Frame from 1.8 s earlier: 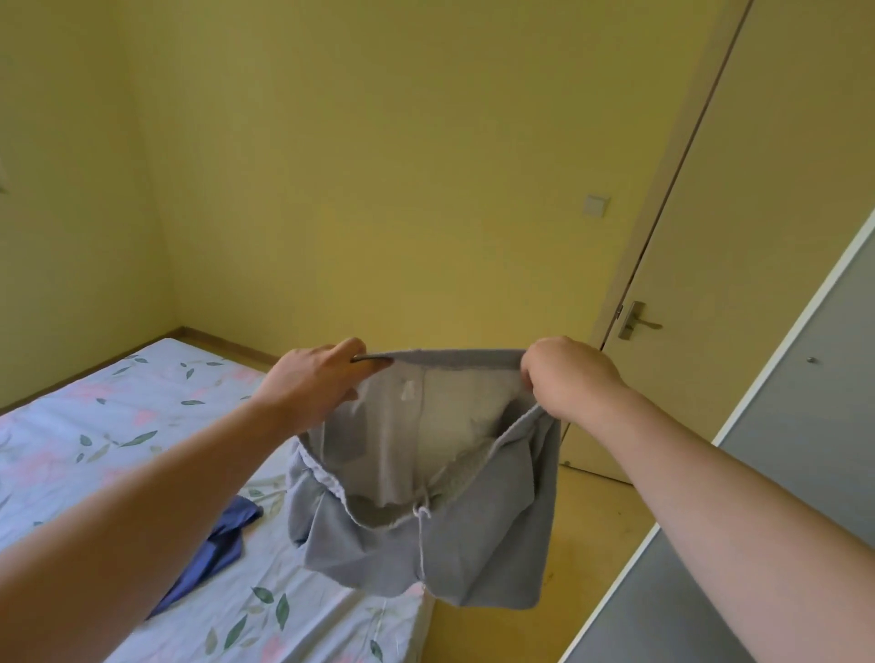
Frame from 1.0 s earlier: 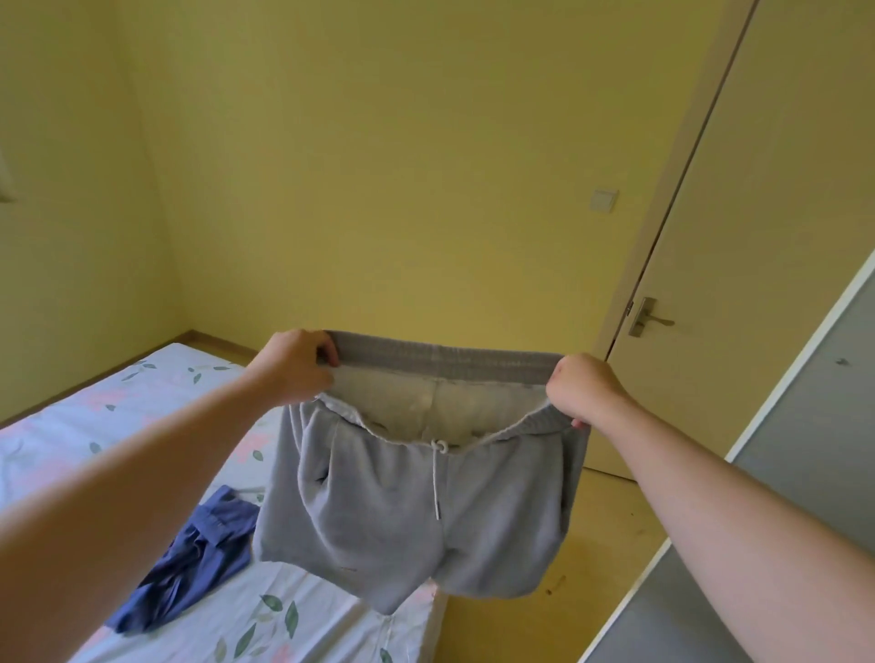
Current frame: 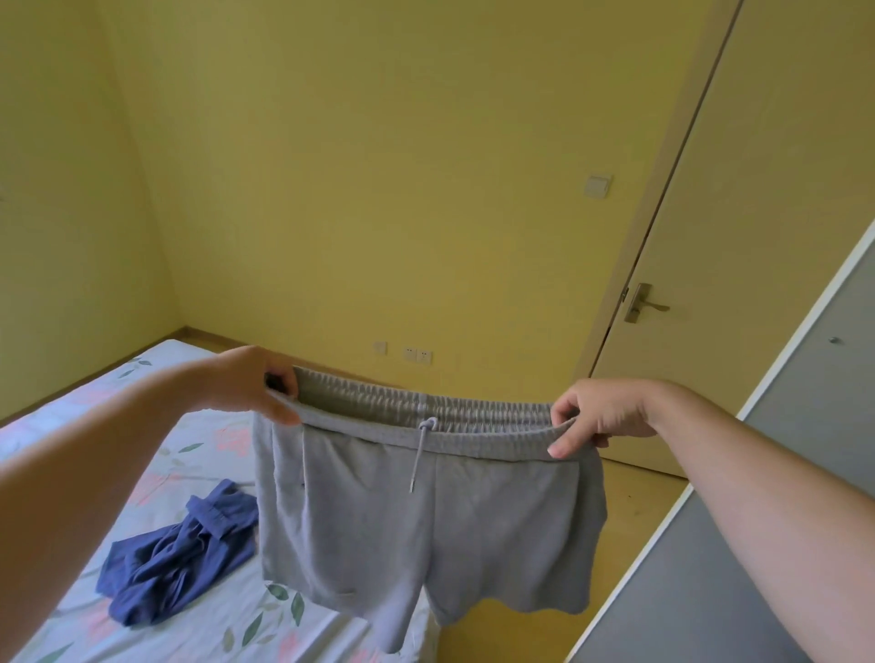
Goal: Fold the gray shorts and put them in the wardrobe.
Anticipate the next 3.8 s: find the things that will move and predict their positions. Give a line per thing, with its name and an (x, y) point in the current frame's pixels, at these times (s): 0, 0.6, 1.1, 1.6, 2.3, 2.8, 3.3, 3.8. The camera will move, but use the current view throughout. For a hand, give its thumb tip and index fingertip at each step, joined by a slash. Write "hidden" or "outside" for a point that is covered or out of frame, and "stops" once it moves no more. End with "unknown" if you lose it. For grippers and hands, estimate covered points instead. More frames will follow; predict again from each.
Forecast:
gray shorts: (429, 503) (428, 525) (422, 500) (433, 493) (441, 511) (447, 485) (440, 480) (430, 538)
left hand: (292, 426)/(288, 409) (308, 414)/(293, 412) (320, 418)/(311, 411) (321, 403)/(311, 397) (325, 384)/(325, 390) (319, 356)/(320, 364) (331, 380)/(335, 378) (403, 402)/(426, 413)
right hand: (553, 463)/(572, 439) (542, 450)/(557, 450) (548, 448)/(568, 446) (545, 437)/(563, 444) (558, 455)/(568, 439) (549, 414)/(552, 406) (568, 414)/(578, 415) (508, 433)/(478, 431)

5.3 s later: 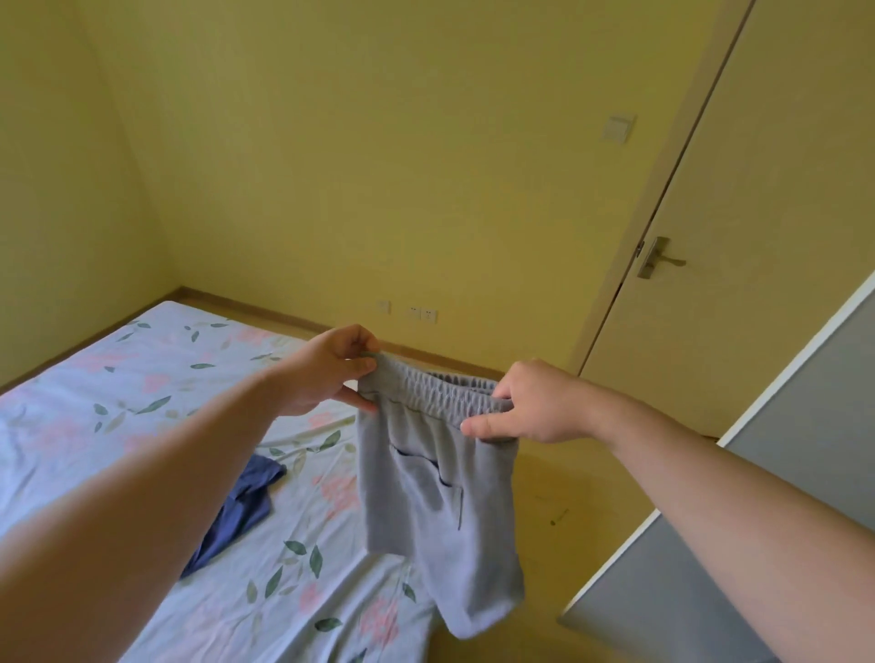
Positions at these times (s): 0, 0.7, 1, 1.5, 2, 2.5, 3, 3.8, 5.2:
gray shorts: (440, 489) (449, 430) (444, 360) (405, 488) (370, 603) (376, 575) (390, 583) (373, 582) (378, 586)
left hand: (368, 366)/(372, 361) (412, 382)/(405, 370) (399, 348)/(406, 345) (347, 551)/(358, 538) outside (331, 581)/(334, 572) (382, 542)/(384, 530) (423, 641)/(431, 643) (360, 554)/(365, 524)
right hand: (459, 427)/(530, 404) (470, 377)/(473, 376) (466, 352)/(475, 345) (424, 548)/(415, 535) outside (393, 582)/(399, 572) (425, 531)/(423, 535) (433, 537)/(430, 541) (389, 541)/(401, 540)

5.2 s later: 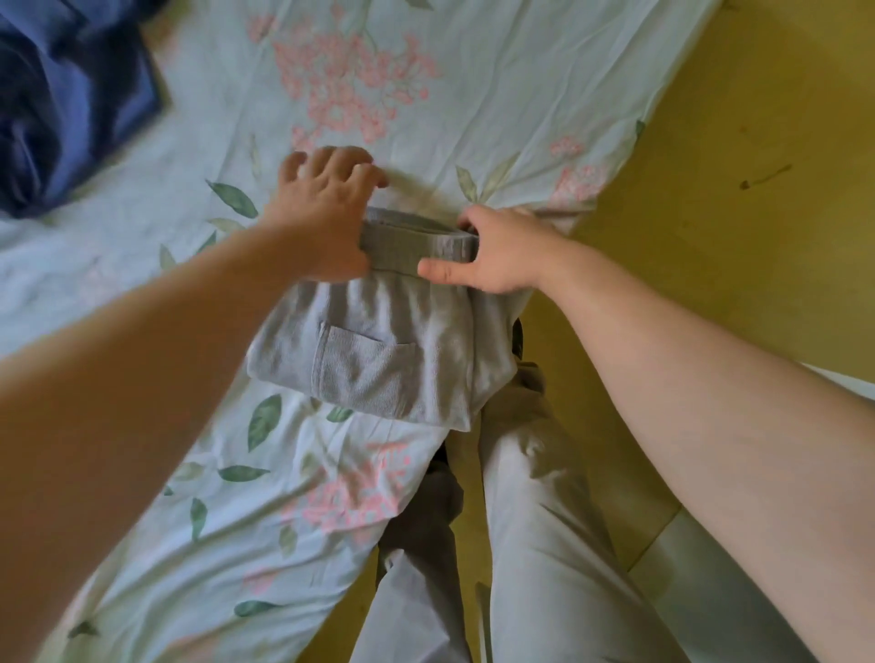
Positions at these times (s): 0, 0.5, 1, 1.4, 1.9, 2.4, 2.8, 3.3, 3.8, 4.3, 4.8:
gray shorts: (390, 325) (386, 344) outside hidden hidden hidden hidden hidden hidden hidden hidden
left hand: (359, 255)/(374, 183) (327, 296)/(326, 261) outside/(374, 507) unknown
right hand: (414, 266)/(454, 229) (414, 315)/(434, 271) outside unknown

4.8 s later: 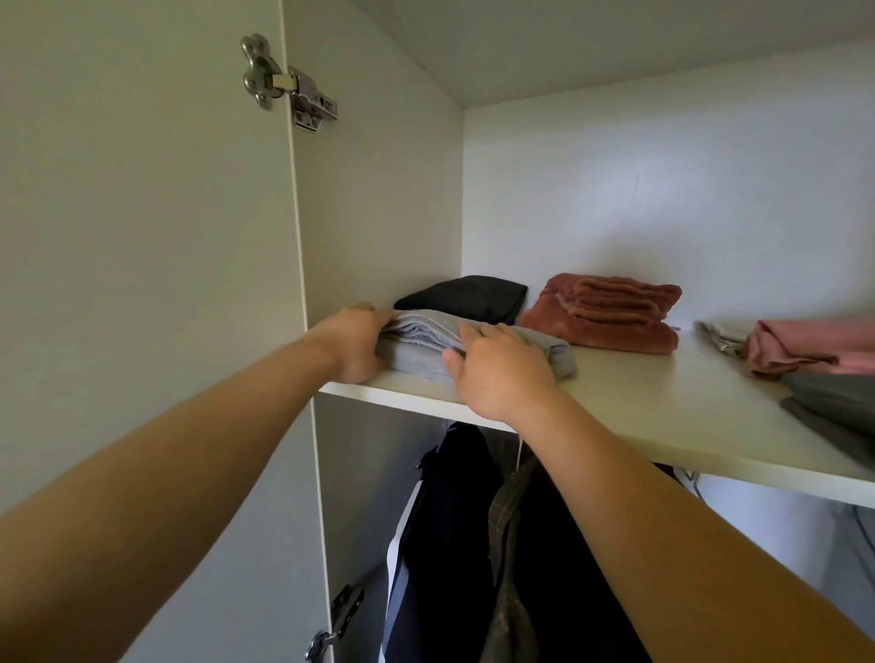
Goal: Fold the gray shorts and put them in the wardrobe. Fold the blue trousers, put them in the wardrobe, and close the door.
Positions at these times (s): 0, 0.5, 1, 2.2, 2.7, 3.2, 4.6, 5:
gray shorts: (440, 344) (504, 353) hidden hidden hidden hidden hidden hidden
left hand: (385, 357)/(403, 318) (321, 400)/(335, 382) unknown
right hand: (454, 351)/(466, 326) (405, 343)/(418, 384) outside unknown

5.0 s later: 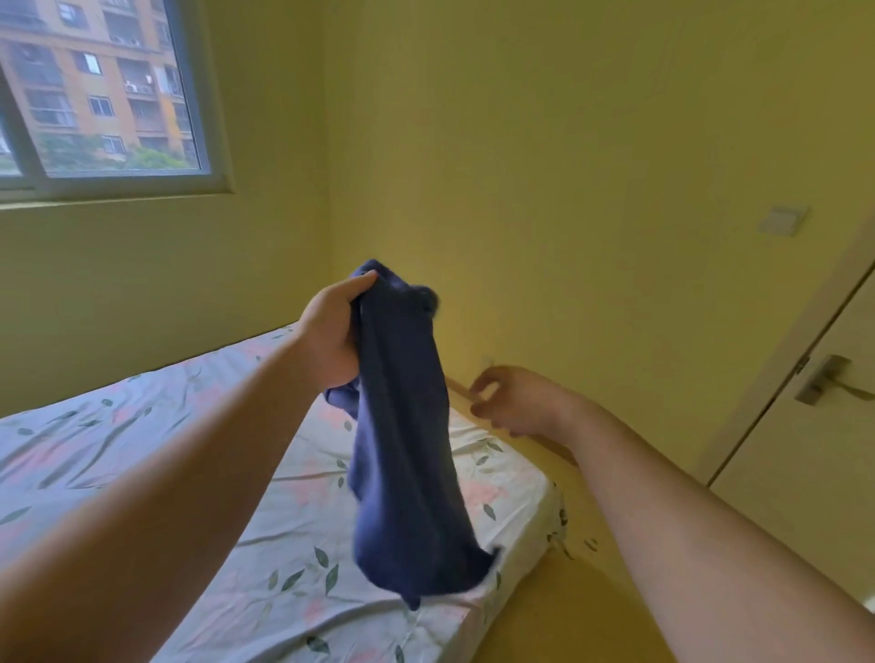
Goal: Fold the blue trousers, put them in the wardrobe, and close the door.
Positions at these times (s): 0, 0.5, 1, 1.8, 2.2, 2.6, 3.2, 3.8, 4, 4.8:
blue trousers: (407, 444) (367, 451) (418, 508) (436, 440) (427, 423) (437, 414) (461, 420) (452, 410) (456, 408) (462, 400)
left hand: (377, 279)/(402, 291) (373, 329)/(395, 303) (407, 372)/(419, 348) (380, 243)/(370, 243) (357, 281)/(330, 279) (359, 253)/(348, 255) (381, 271)/(368, 266) (375, 263)/(394, 251) (402, 265)/(393, 259) (409, 265)/(425, 257)
right hand: (473, 408)/(471, 395) (431, 337)/(424, 335) (427, 318)/(437, 352) (478, 414)/(492, 409) (516, 300)/(576, 311) (527, 288)/(545, 300) (562, 290)/(615, 292) (568, 287)/(597, 289) (565, 287)/(591, 277) (606, 262)/(574, 260)

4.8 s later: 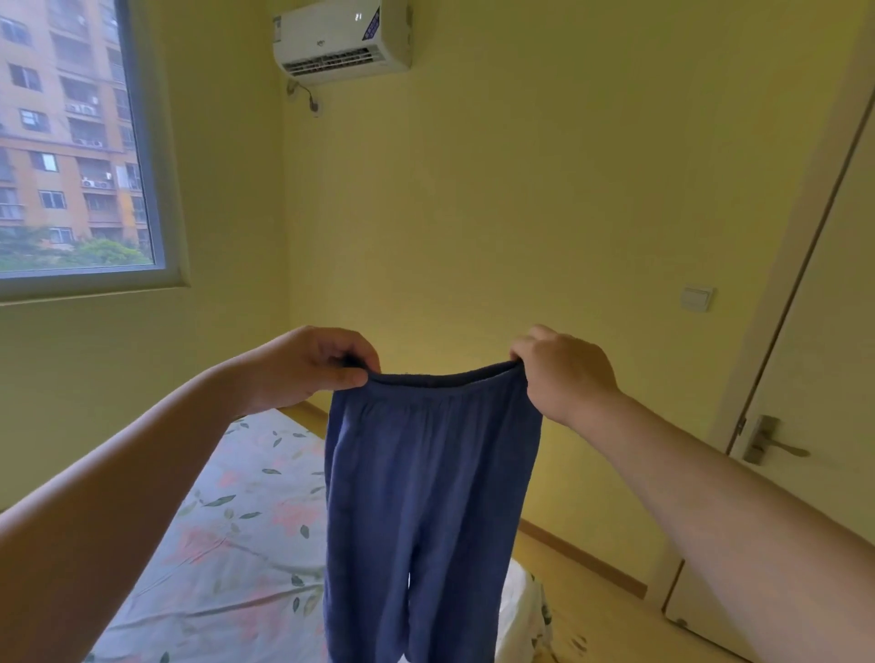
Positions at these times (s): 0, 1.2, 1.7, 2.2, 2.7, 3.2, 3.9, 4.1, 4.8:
blue trousers: (424, 506) (409, 508) (385, 513) (407, 513) (408, 532) (433, 504) (437, 453) (369, 520) outside
left hand: (363, 379)/(377, 374) (433, 376)/(431, 360) (393, 375)/(401, 363) (388, 366)/(386, 358) (391, 399)/(389, 385) (428, 396)/(429, 395) (403, 409)/(408, 401) (342, 539)/(347, 520) outside
right hand: (545, 364)/(517, 361) (460, 429)/(447, 432) (396, 453)/(432, 433) (444, 400)/(466, 412) (455, 427)/(470, 420) (482, 397)/(483, 397) (452, 417)/(455, 413) (386, 536)/(390, 540) outside

